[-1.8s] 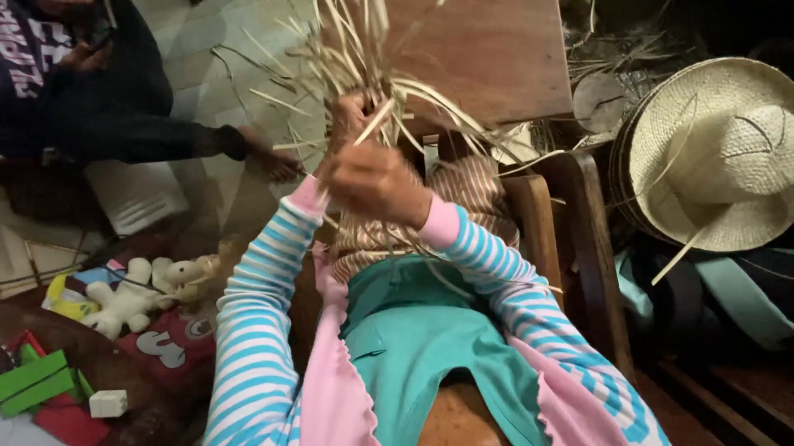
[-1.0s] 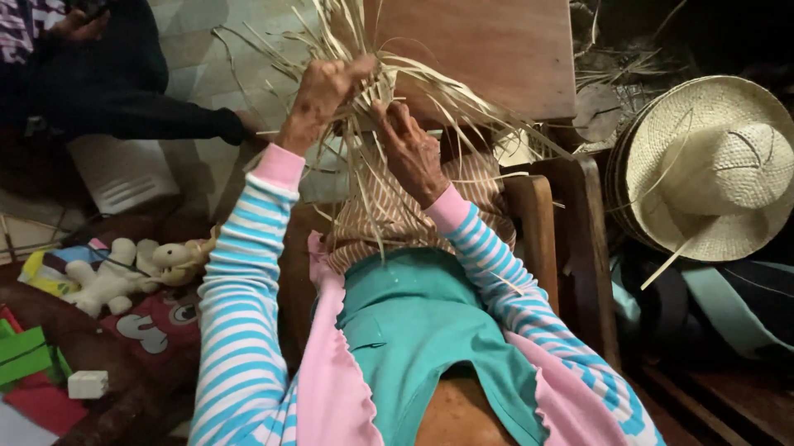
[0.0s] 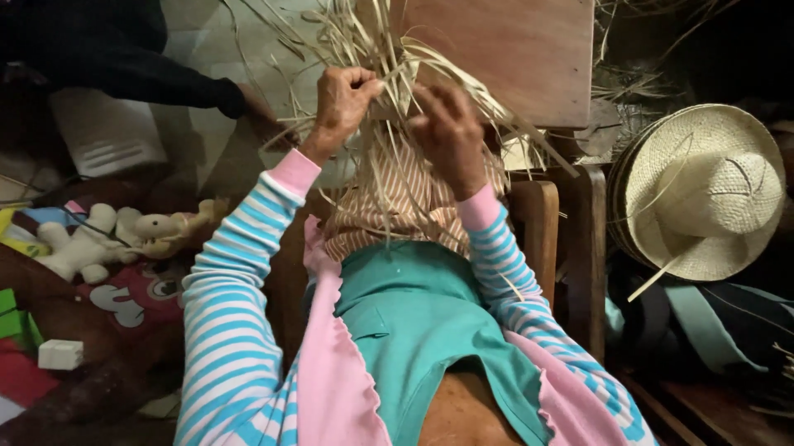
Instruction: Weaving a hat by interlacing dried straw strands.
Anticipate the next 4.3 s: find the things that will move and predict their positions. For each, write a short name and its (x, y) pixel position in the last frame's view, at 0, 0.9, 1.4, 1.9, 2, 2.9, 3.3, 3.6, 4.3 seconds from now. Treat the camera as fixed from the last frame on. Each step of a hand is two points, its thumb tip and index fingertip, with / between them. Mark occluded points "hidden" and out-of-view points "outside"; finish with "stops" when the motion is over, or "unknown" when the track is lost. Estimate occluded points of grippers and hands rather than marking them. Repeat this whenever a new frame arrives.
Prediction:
left hand: (381, 83)/(381, 91) (388, 90)/(389, 99) (394, 94)/(397, 91) (389, 98)/(394, 96) (388, 96)/(386, 93) (400, 102)/(398, 111) (421, 110)/(388, 115) (398, 103)/(403, 103) (391, 117)/(401, 120)
right hand: (415, 113)/(414, 85) (408, 91)/(416, 76) (399, 92)/(403, 100) (396, 98)/(398, 100) (394, 101)/(395, 104) (394, 129)/(394, 119) (399, 95)/(407, 91) (412, 92)/(416, 95) (415, 100)/(416, 103)

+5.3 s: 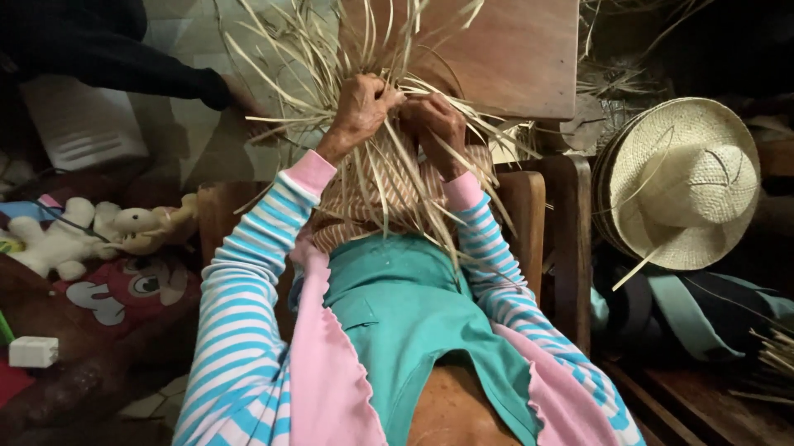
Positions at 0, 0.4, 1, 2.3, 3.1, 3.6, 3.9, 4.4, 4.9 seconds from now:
partly woven straw hat with loose strands: (390, 87) (419, 70) (448, 54) (431, 53) (426, 56) (415, 59) (427, 66) (410, 64) (413, 66)
left hand: (401, 91)/(379, 108) (420, 74)/(425, 80) (454, 49)/(445, 65) (444, 61)/(443, 56) (433, 88)/(435, 71) (435, 73)/(432, 78) (449, 71)/(419, 87) (395, 73)/(387, 71) (408, 88)/(407, 90)
right hand: (409, 109)/(403, 113) (439, 48)/(446, 54) (469, 70)/(472, 62) (453, 62)/(453, 47) (441, 73)/(443, 76) (503, 118)/(514, 59) (453, 93)/(451, 86) (447, 96)/(449, 91) (427, 88)/(420, 81)

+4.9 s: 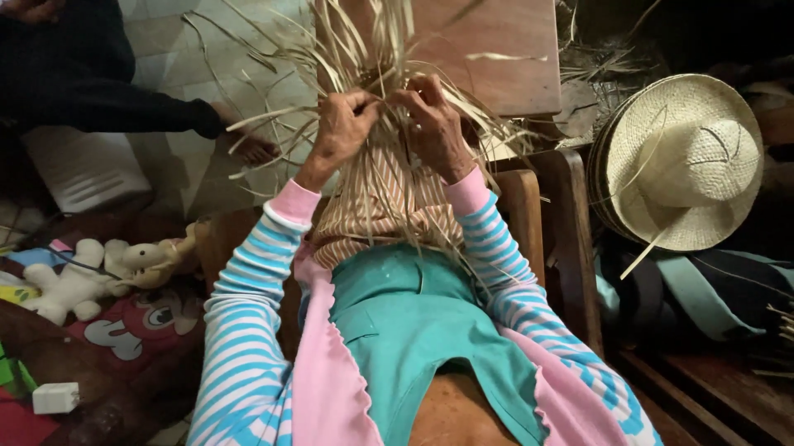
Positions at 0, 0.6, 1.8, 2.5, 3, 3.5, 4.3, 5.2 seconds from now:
partly woven straw hat with loose strands: (385, 84) (393, 88) (400, 79) (397, 83) (401, 84) (404, 71) (396, 80) (397, 83)
left hand: (384, 105)/(383, 106) (389, 92)/(383, 108) (394, 82)/(401, 82) (386, 87)/(386, 83) (398, 91)/(398, 94) (404, 88)/(412, 75) (409, 102)/(406, 93) (404, 87)/(403, 96)
right hand: (401, 105)/(392, 100) (534, 77)/(510, 40) (396, 83)/(399, 73) (395, 95)/(402, 93) (411, 93)/(407, 91) (423, 72)/(420, 70) (400, 88)/(408, 84) (410, 101)/(414, 100)

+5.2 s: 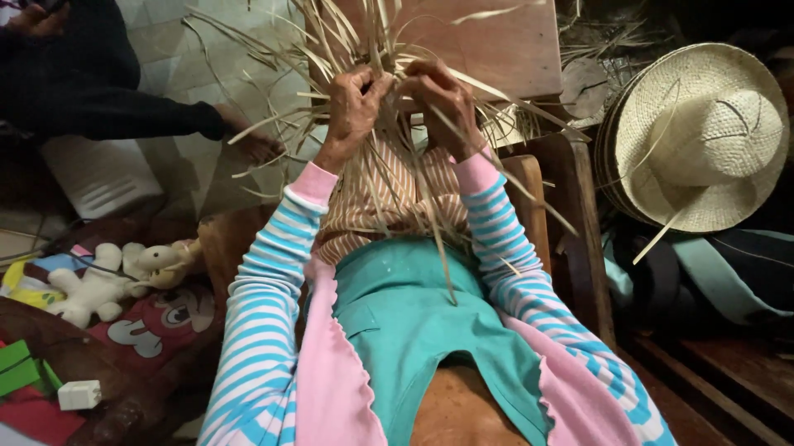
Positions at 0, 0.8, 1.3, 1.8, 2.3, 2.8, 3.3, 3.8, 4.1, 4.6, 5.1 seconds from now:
partly woven straw hat with loose strands: (385, 72) (386, 73) (385, 74) (382, 77) (394, 83) (400, 65) (399, 70) (402, 69) (404, 70) (399, 71) (397, 59)
left hand: (393, 75)/(393, 85) (385, 78)/(388, 78) (394, 85)/(396, 92) (404, 85)/(402, 92) (402, 88)/(392, 99) (402, 72)/(397, 60) (387, 81)/(383, 86) (389, 76)/(390, 78) (393, 75)/(392, 84) (395, 74)/(394, 86) (391, 82)/(393, 74)
right hand: (398, 89)/(402, 89) (403, 89)/(402, 89) (402, 74)/(404, 76) (412, 87)/(415, 96) (354, 172)/(349, 163) (383, 138)/(371, 123) (424, 61)/(413, 53) (439, 59)/(440, 57) (430, 61)/(438, 61) (404, 77)/(403, 69) (397, 70)/(399, 65)

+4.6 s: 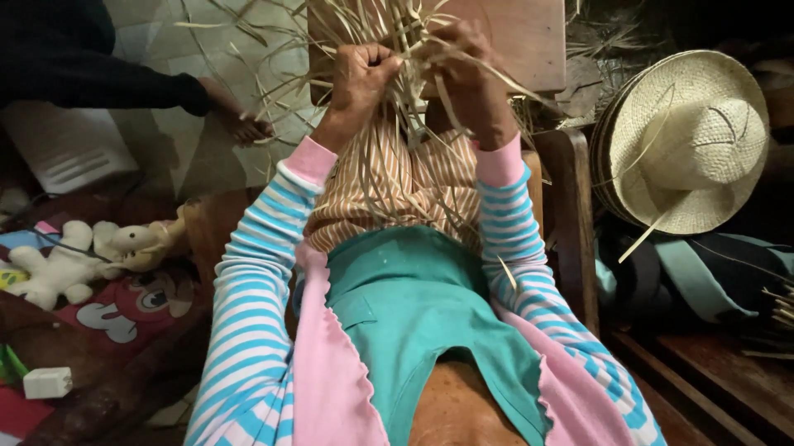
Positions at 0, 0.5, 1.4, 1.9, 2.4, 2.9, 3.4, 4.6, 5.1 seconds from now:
left hand: (407, 57)/(405, 70) (399, 66)/(402, 57) (418, 64)/(413, 66) (398, 64)/(401, 74) (423, 76)/(410, 75) (403, 63)/(406, 66) (400, 63)/(400, 69) (414, 70)/(402, 76) (402, 68)/(411, 55)
right hand: (417, 62)/(417, 53) (409, 53)/(412, 49) (416, 52)/(418, 49) (403, 89)/(408, 82) (417, 62)/(423, 54) (416, 65)/(424, 69) (414, 62)/(416, 58) (404, 57)/(420, 50) (418, 44)/(423, 36)

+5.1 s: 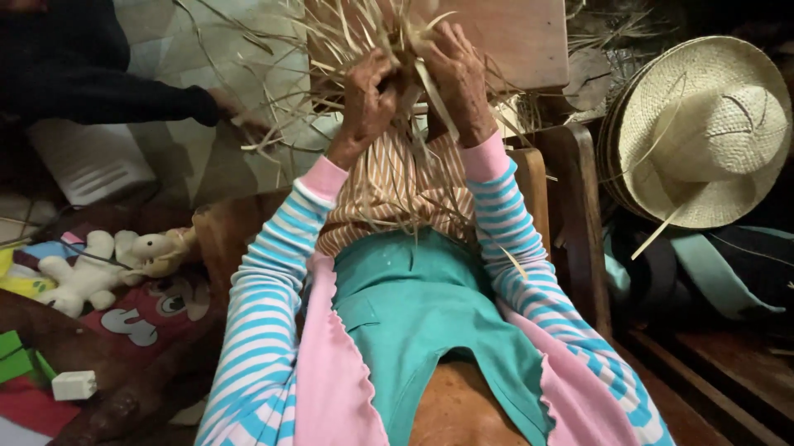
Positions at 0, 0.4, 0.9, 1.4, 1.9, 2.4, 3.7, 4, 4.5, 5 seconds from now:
partly woven straw hat with loose strands: (402, 55) (388, 53) (375, 27) (369, 25) (370, 31) (362, 19) (363, 41) (370, 30) stops
left hand: (395, 77)/(403, 64) (387, 70)/(391, 74) (390, 60)/(391, 48) (375, 53)/(369, 64) (372, 54)/(368, 47) (360, 37)/(360, 33) (352, 64)/(352, 80) (366, 68)/(357, 88) (369, 56)/(372, 72) (371, 65)/(383, 52)
right hand: (407, 54)/(411, 46) (404, 79)/(397, 83) (374, 30)/(380, 27) (400, 23)/(404, 13) (398, 44)/(385, 32) (381, 31)/(383, 33) (388, 71)/(378, 31) (394, 61)/(397, 60) (377, 57)/(376, 49) (382, 51)/(383, 49)

